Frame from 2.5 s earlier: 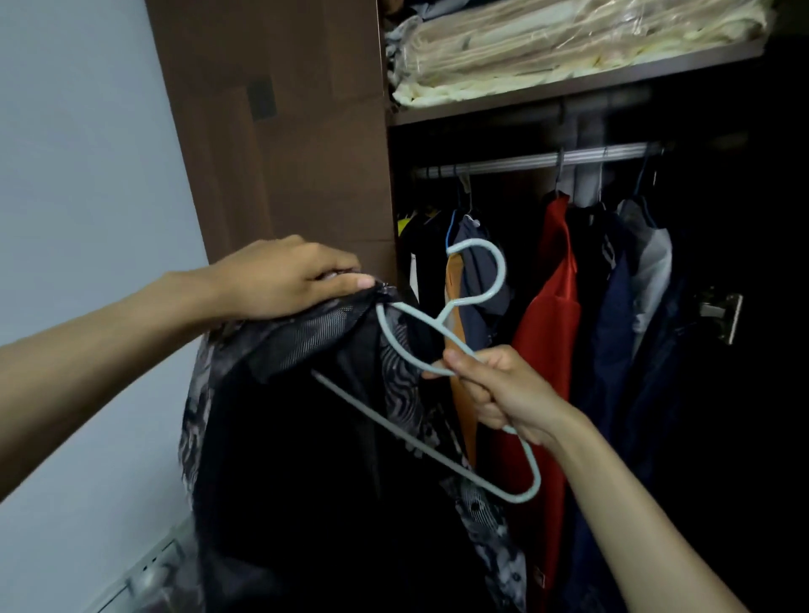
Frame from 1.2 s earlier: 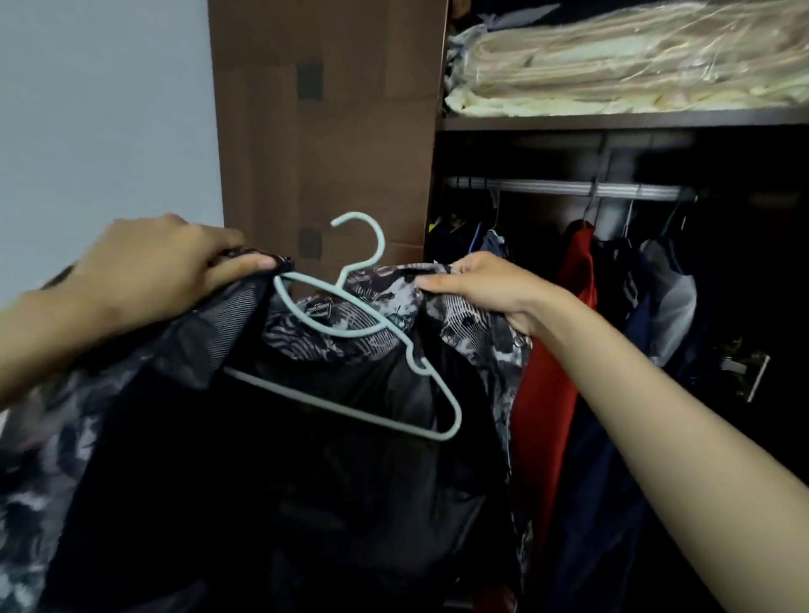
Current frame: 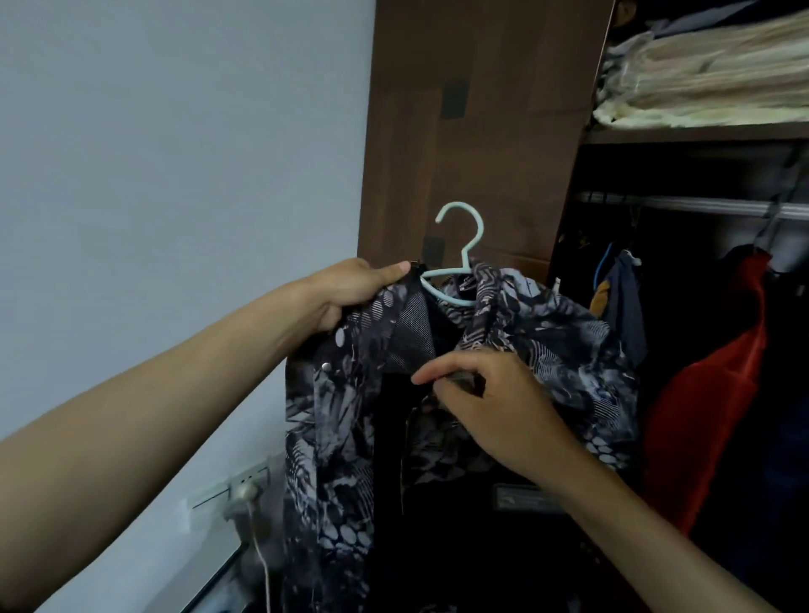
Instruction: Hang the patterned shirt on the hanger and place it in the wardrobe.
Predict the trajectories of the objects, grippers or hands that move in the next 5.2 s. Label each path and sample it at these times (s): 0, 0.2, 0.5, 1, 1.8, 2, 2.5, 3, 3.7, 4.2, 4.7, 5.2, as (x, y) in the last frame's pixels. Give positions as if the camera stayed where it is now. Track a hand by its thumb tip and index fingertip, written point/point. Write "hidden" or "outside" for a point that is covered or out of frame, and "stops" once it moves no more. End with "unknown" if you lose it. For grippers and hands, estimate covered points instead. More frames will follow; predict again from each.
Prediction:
pale blue plastic hanger: (464, 273) (472, 267) (462, 260) (527, 292) (464, 283) (461, 290) (475, 307) (480, 312) (477, 319) (461, 325) (471, 322) (465, 315)
black and grey patterned shirt: (449, 449) (442, 452) (425, 446) (456, 460) (403, 432) (397, 435) (422, 456) (416, 461) (393, 465) (388, 470) (394, 455) (402, 453)
left hand: (413, 265)/(402, 303) (415, 263)/(410, 295) (408, 257)/(405, 288) (454, 277)/(445, 311) (413, 259)/(405, 278) (416, 260)/(401, 272) (428, 274)/(407, 280) (433, 275)/(414, 283) (433, 283)/(415, 287) (418, 291)/(401, 293) (427, 290)/(407, 295) (416, 327)/(431, 301)
right hand: (433, 383)/(408, 372) (442, 413)/(416, 384) (448, 390)/(448, 391) (365, 388)/(323, 303) (488, 356)/(480, 350) (488, 404)/(460, 371) (526, 429)/(463, 398) (472, 412)/(458, 404) (393, 402)/(396, 397) (392, 407)/(391, 399) (408, 417)/(421, 394) (463, 393)/(474, 376)

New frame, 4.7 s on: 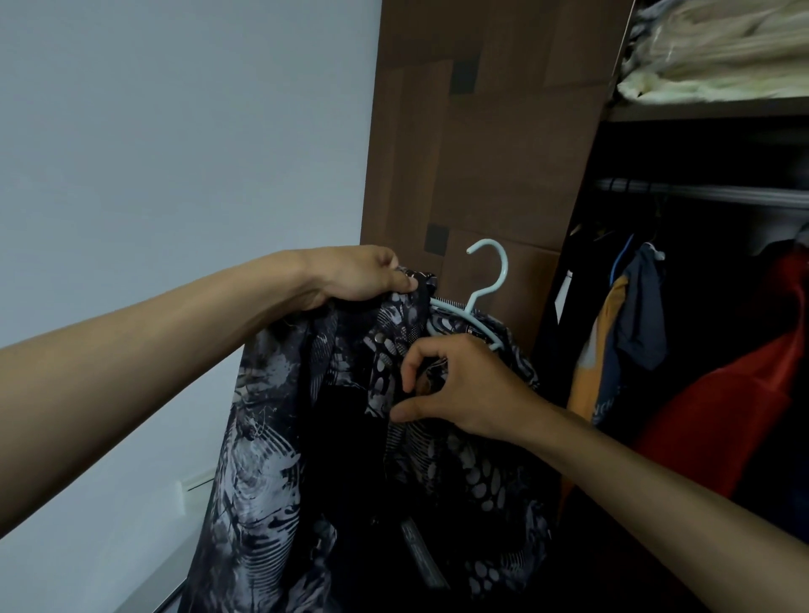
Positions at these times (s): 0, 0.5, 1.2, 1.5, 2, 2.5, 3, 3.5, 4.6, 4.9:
pale blue plastic hanger: (466, 315) (459, 307) (443, 340) (432, 351) (502, 282) (501, 297) (507, 296) (465, 343) (433, 291) (433, 295)
black and grey patterned shirt: (373, 455) (383, 454) (369, 467) (358, 478) (367, 458) (354, 466) (375, 470) (385, 464) (399, 430) (391, 431)
left hand: (420, 278)/(398, 283) (404, 318)/(422, 290) (425, 310)/(390, 308) (405, 333)/(375, 319) (417, 333)/(391, 313) (427, 329)/(403, 334) (429, 314)/(380, 338) (413, 309)/(397, 308) (423, 262)/(394, 290) (427, 262)/(387, 286)
right hand: (391, 415)/(406, 391) (452, 391)/(466, 374) (475, 438)/(469, 410) (517, 482)/(501, 466) (411, 342)/(409, 333) (410, 358)/(410, 349) (407, 359)/(409, 345) (503, 304)/(504, 309) (459, 296)/(470, 285) (516, 334)/(512, 342)

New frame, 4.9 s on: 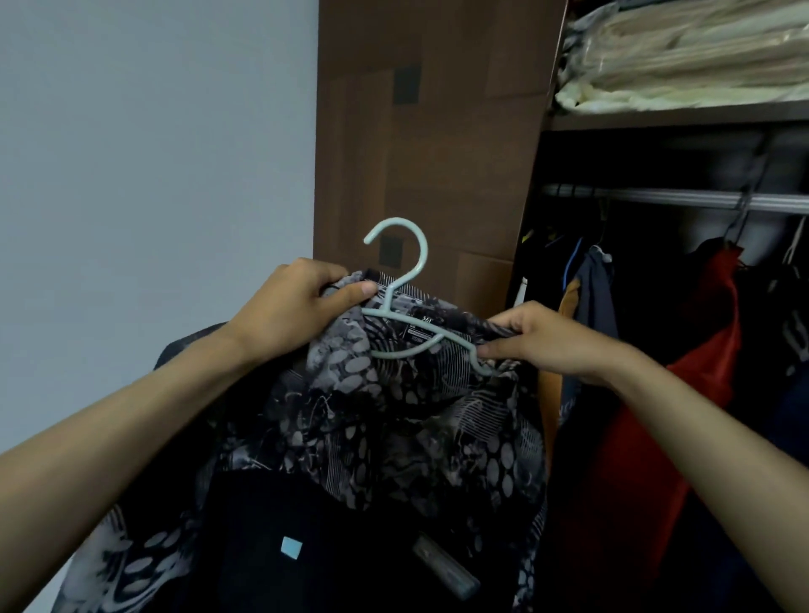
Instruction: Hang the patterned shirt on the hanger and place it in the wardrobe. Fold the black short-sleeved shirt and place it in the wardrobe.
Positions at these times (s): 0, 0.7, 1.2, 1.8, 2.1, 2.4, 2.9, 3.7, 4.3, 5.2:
pale blue plastic hanger: (386, 316) (446, 310) (470, 323) (566, 315) (683, 350) outside hidden (691, 221) (730, 224) hidden
black and grey patterned shirt: (348, 468) (400, 473) (413, 486) (491, 497) (560, 548) outside outside (615, 360) (642, 460) hidden
left hand: (375, 282)/(335, 309) (413, 265)/(383, 287) (412, 291)/(403, 316) (469, 307)/(472, 312) (551, 323)/(561, 327) (683, 341)/(624, 343) (651, 304)/(646, 316) (605, 271)/(605, 276) (490, 347)/(490, 346) unknown
right hand: (474, 350)/(470, 359) (475, 225)/(462, 254) (496, 241)/(484, 271) (603, 413)/(573, 383) (765, 509)/(708, 462) outside outside (649, 266)/(646, 267) (575, 330)/(579, 315) unknown

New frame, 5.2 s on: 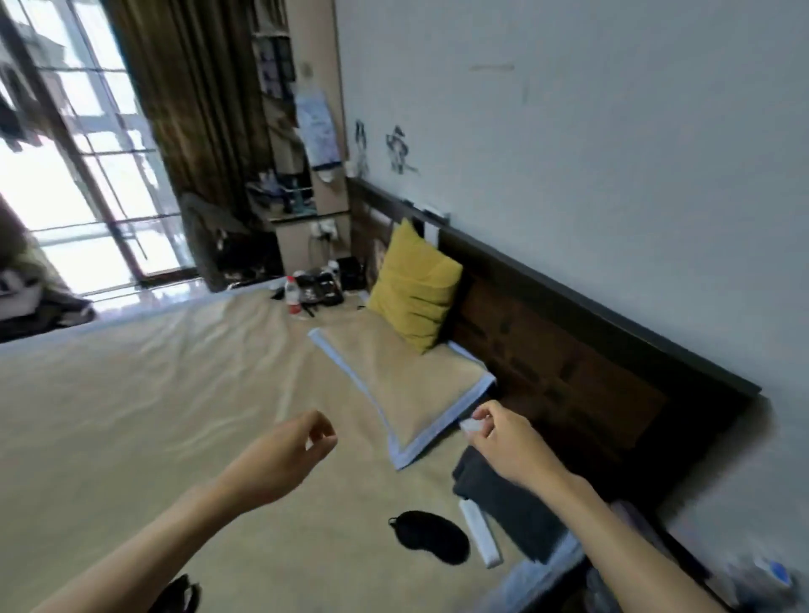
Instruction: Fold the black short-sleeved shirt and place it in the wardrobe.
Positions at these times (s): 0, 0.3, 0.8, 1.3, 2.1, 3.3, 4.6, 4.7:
black Astralis short-sleeved jersey: hidden outside outside outside outside (149, 490) outside outside
left hand: (333, 439)/(331, 442) (4, 595)/outside outside outside (165, 501)/(166, 495) outside/(9, 417) outside outside
right hand: (468, 432)/(473, 422) (267, 500)/(274, 491) outside outside (136, 544)/(160, 504) (157, 386)/(169, 381) outside outside

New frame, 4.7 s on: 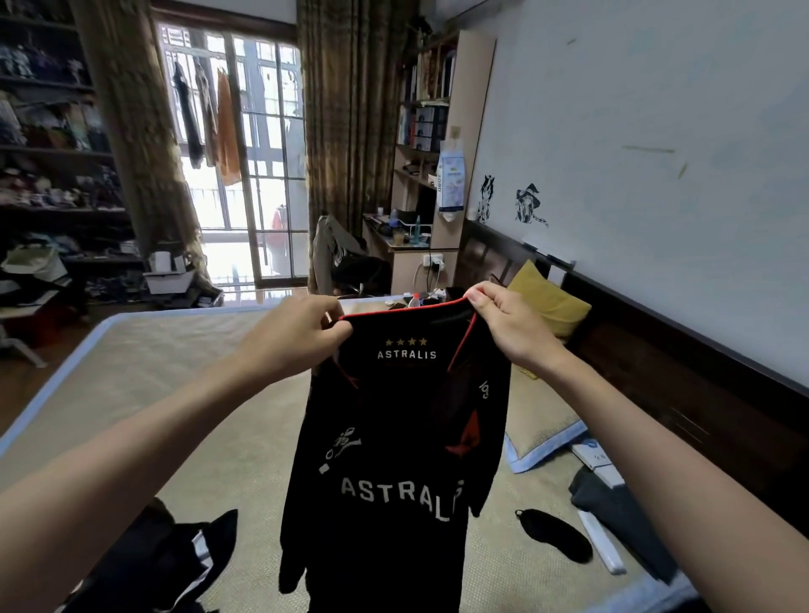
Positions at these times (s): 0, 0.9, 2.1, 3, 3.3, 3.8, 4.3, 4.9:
black Astralis short-sleeved jersey: (394, 474) (379, 478) (361, 528) (350, 504) (354, 495) (357, 504) stops
left hand: (346, 320)/(341, 327) (335, 336)/(317, 362) (319, 455)/(314, 464) (307, 433)/(292, 443) (328, 417)/(319, 414) (375, 417)/(364, 416) (380, 431)/(375, 415) (281, 480)/(263, 474)
right hand: (473, 289)/(463, 309) (499, 349)/(472, 350) (382, 441)/(385, 450) (391, 437)/(397, 443) (444, 451)/(456, 446) (463, 440)/(469, 450) (447, 443)/(451, 446) (364, 462)/(365, 456)

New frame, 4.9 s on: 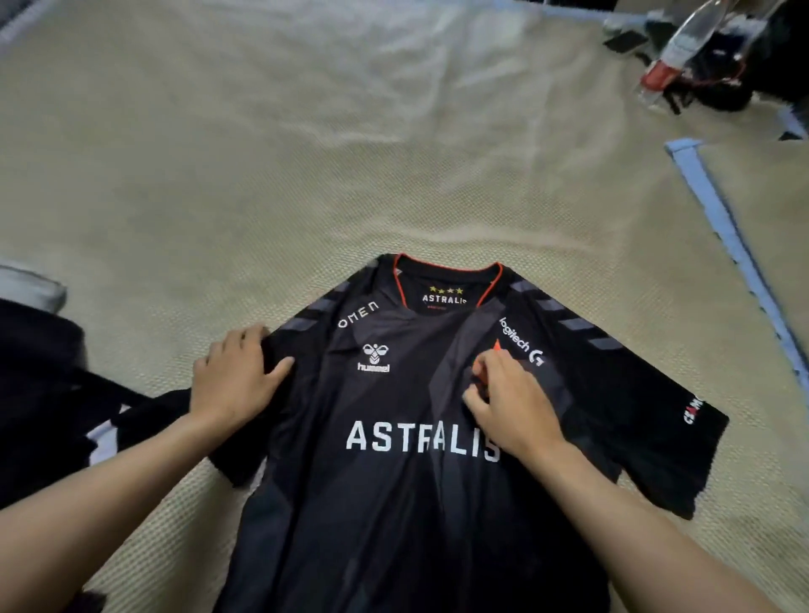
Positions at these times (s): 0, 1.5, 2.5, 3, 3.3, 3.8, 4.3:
black Astralis short-sleeved jersey: (423, 468) (415, 522) (414, 541) (412, 542) (414, 536) (405, 559) (404, 545)
left hand: (290, 362)/(261, 335) outside outside outside outside (201, 485)/(206, 500) (245, 344)/(237, 332)
right hand: (472, 390)/(479, 380) outside/(558, 565) outside outside outside outside (328, 440)/(339, 429)

